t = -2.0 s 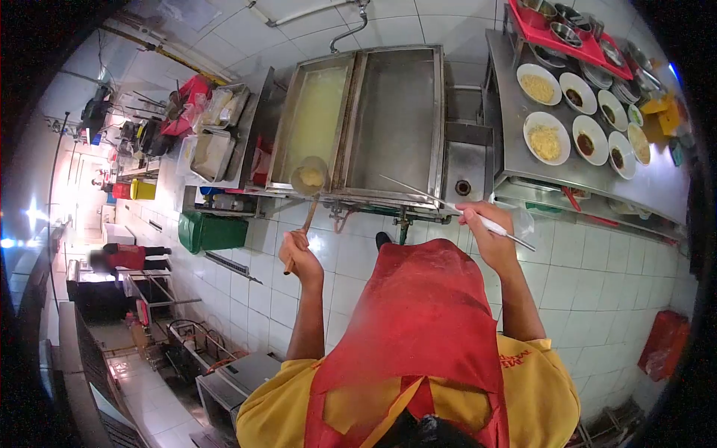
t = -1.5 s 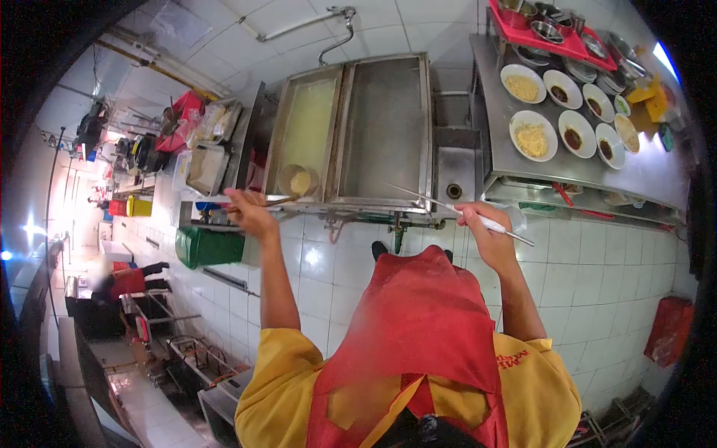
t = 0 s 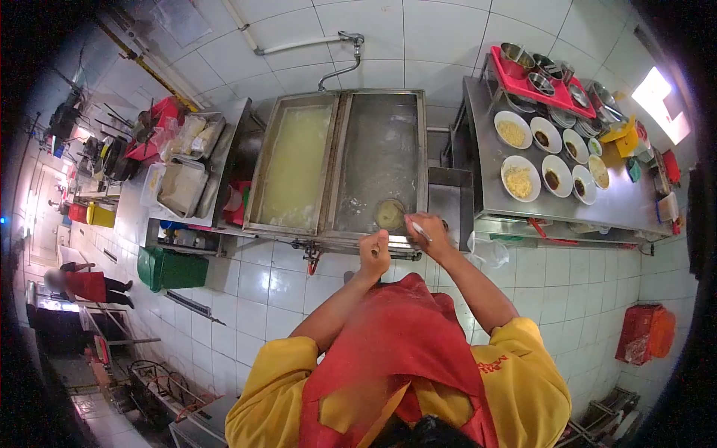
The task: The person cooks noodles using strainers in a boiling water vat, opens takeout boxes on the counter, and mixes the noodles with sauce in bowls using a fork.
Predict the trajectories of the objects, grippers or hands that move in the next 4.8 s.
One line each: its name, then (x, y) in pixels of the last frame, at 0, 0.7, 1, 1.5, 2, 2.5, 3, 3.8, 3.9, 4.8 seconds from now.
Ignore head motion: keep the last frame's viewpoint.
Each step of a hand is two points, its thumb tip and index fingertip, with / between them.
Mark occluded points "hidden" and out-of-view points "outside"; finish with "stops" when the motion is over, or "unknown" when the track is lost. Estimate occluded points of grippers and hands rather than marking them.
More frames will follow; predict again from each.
wooden-handled noodle strainer: (389, 215) (392, 215) (390, 217) (403, 224) (419, 242) (398, 249) (398, 245) (410, 236) stops
long white-handled fork: (416, 227) (416, 230) (420, 229) (474, 236) (456, 227) stops
left hand: (384, 229)/(381, 244) (387, 232)/(384, 247) (392, 234)/(386, 248) (403, 256)/(395, 268) (429, 297)/(413, 301) (425, 325)/(416, 300) (359, 363)/(356, 363) (346, 348)/(349, 349) (345, 349)/(350, 351) (352, 353)/(355, 358)
right hand: (408, 221)/(410, 220) (411, 225)/(411, 222) (416, 222)/(414, 220) (485, 237)/(477, 232) (459, 254)/(467, 233) (389, 261)/(383, 265) (404, 286)/(403, 290) (448, 243)/(444, 231) stops

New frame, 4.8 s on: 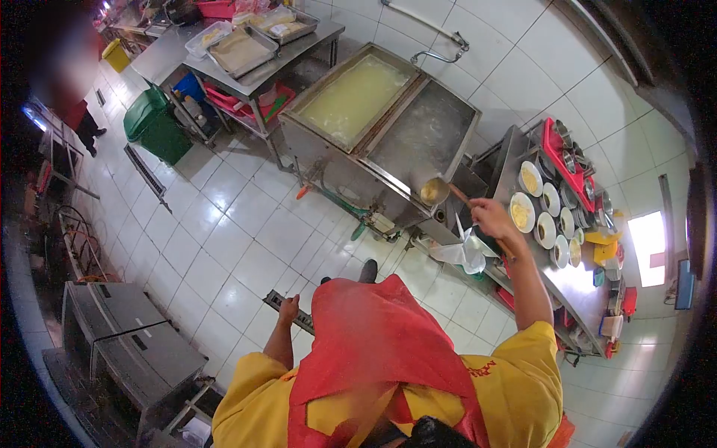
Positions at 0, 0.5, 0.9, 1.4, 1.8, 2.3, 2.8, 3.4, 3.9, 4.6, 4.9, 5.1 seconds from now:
wooden-handled noodle strainer: (440, 190) (435, 190) (437, 189) (436, 188) (437, 191) (482, 263) (571, 249) (555, 224) (557, 215) (249, 115) (218, 15) outside
left hand: (298, 291)/(296, 299) (300, 295)/(297, 299) (300, 287)/(298, 293) (303, 295)/(300, 300) (298, 288)/(298, 298) (307, 298)/(306, 301) (332, 256)/(328, 262) (354, 288)/(346, 293) (344, 274)/(340, 279) (221, 252)/(227, 259) (204, 268)/(211, 274) (209, 283)/(216, 289)
right hand: (475, 208)/(471, 203) (462, 224)/(461, 208) (469, 214)/(467, 202) (467, 218)/(467, 210) (465, 225)/(464, 213) (521, 318)/(516, 307) (562, 302)/(561, 299) (528, 264)/(527, 266) (529, 256)/(525, 260) (286, 178)/(290, 195) (240, 61)/(238, 67) (228, 9)/(226, 15)

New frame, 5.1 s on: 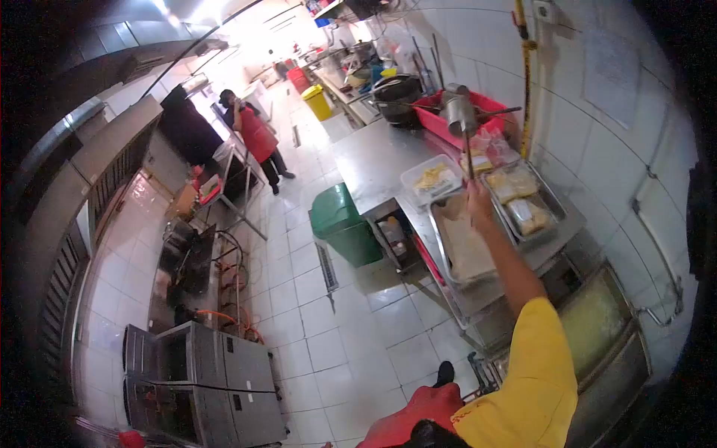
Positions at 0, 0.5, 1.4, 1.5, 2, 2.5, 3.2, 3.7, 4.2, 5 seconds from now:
wooden-handled noodle strainer: (460, 121) (467, 89) hidden hidden hidden hidden hidden hidden hidden hidden
left hand: (336, 436)/(339, 440) (346, 422)/(349, 426) outside outside unknown
right hand: (469, 176)/(465, 181) (412, 93)/(390, 101) outside outside unknown

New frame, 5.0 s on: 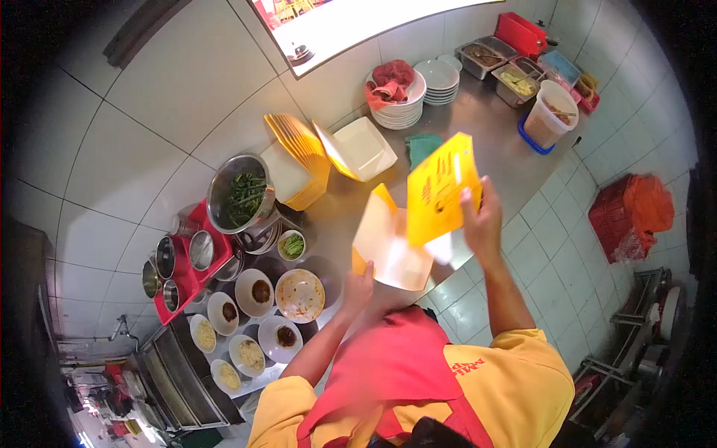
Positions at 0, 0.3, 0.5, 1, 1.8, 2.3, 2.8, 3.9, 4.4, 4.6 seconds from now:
yellow takeout box: (440, 196) (474, 168) (472, 149) (472, 149) (472, 149) (472, 149) (468, 146) (427, 150) stops
yellow takeout box: (392, 244) (388, 240) (393, 241) (403, 260) (420, 199) (408, 194) (402, 184) (407, 174) (412, 194) (414, 181)
yellow takeout box: hidden hidden hidden hidden (356, 251) (346, 245) (348, 233) (345, 235) (325, 238) (345, 234)
left hand: (371, 261)/(371, 272) (362, 258)/(363, 266) (358, 263)/(364, 265) (352, 265)/(370, 257) (318, 251)/(319, 252) (298, 246)/(301, 244) (304, 226)/(306, 224) (318, 233)/(309, 225) (293, 247)/(295, 243) (301, 236)/(298, 236)
right hand: (466, 187)/(470, 191) (471, 136)/(479, 142) (436, 146)/(459, 134) (395, 221)/(390, 211) (459, 152)/(457, 146) (432, 150)/(430, 145) (470, 176)/(471, 159) (442, 183)/(443, 174) (440, 179)/(443, 171) (425, 187)/(428, 179)

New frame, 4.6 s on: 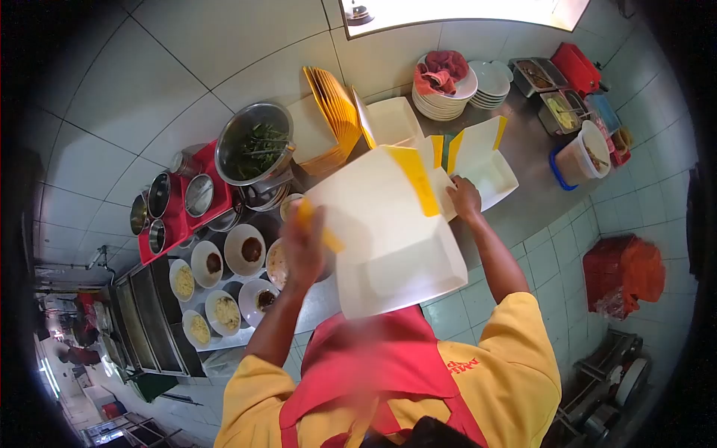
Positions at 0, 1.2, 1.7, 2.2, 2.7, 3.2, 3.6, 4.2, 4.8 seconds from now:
yellow takeout box: (387, 230) (424, 207) (392, 115) (402, 105) stops
yellow takeout box: hidden hidden hidden hidden hidden (396, 182) (446, 170) (503, 163) (503, 163)
yellow takeout box: hidden hidden hidden hidden hidden hidden hidden (401, 207) (494, 202)
yellow takeout box: hidden hidden hidden hidden (294, 100) (399, 247) (397, 226) (402, 237) (387, 192)
left hand: (318, 209)/(314, 207) (401, 218)/(390, 219) (377, 120)/(353, 108) (323, 106)/(328, 122) (324, 95)/(329, 99) (352, 172)/(366, 166) (359, 186)/(374, 187) (375, 190)/(380, 193) (347, 178)/(355, 177)
right hand: (448, 186)/(452, 179) (453, 218)/(461, 209) (424, 107)/(435, 100) (405, 110)/(407, 108) (349, 125)/(349, 97) (428, 161)/(423, 151) (473, 179)/(464, 175) (437, 180)/(449, 153) (560, 195)/(557, 190)

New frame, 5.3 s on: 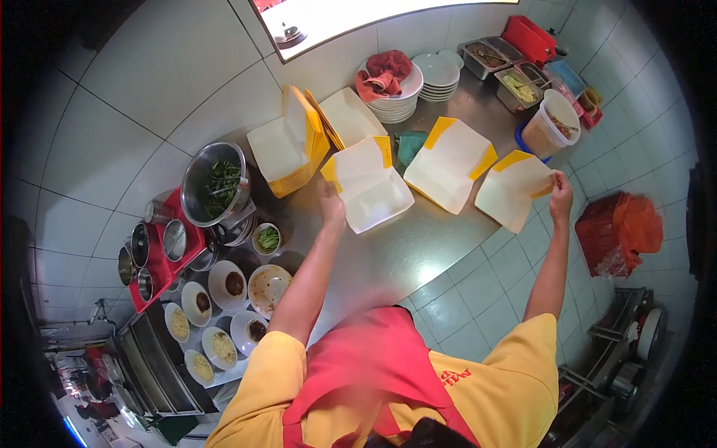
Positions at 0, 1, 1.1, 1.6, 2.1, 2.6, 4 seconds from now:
yellow takeout box: (450, 165) (450, 165) (450, 165) (450, 165) (453, 150) (423, 159) (398, 159)
yellow takeout box: (514, 190) (502, 202) (504, 206) (487, 198) (492, 195) (490, 174) (461, 159)
yellow takeout box: (367, 185) (368, 181) (368, 181) (368, 181) (368, 181) (368, 181) (345, 199)
left hand: (329, 178)/(332, 174) (330, 191)/(321, 185) (326, 193)/(319, 187) (323, 201)/(320, 197) (433, 184)/(436, 181) (440, 196)/(441, 195) (362, 251)/(362, 231)
right hand: (553, 171)/(550, 169) (537, 188)/(538, 188) (542, 192)/(543, 192) (520, 173)/(521, 171) (525, 172)/(528, 171) (528, 160)/(527, 161) (478, 127)/(487, 104)

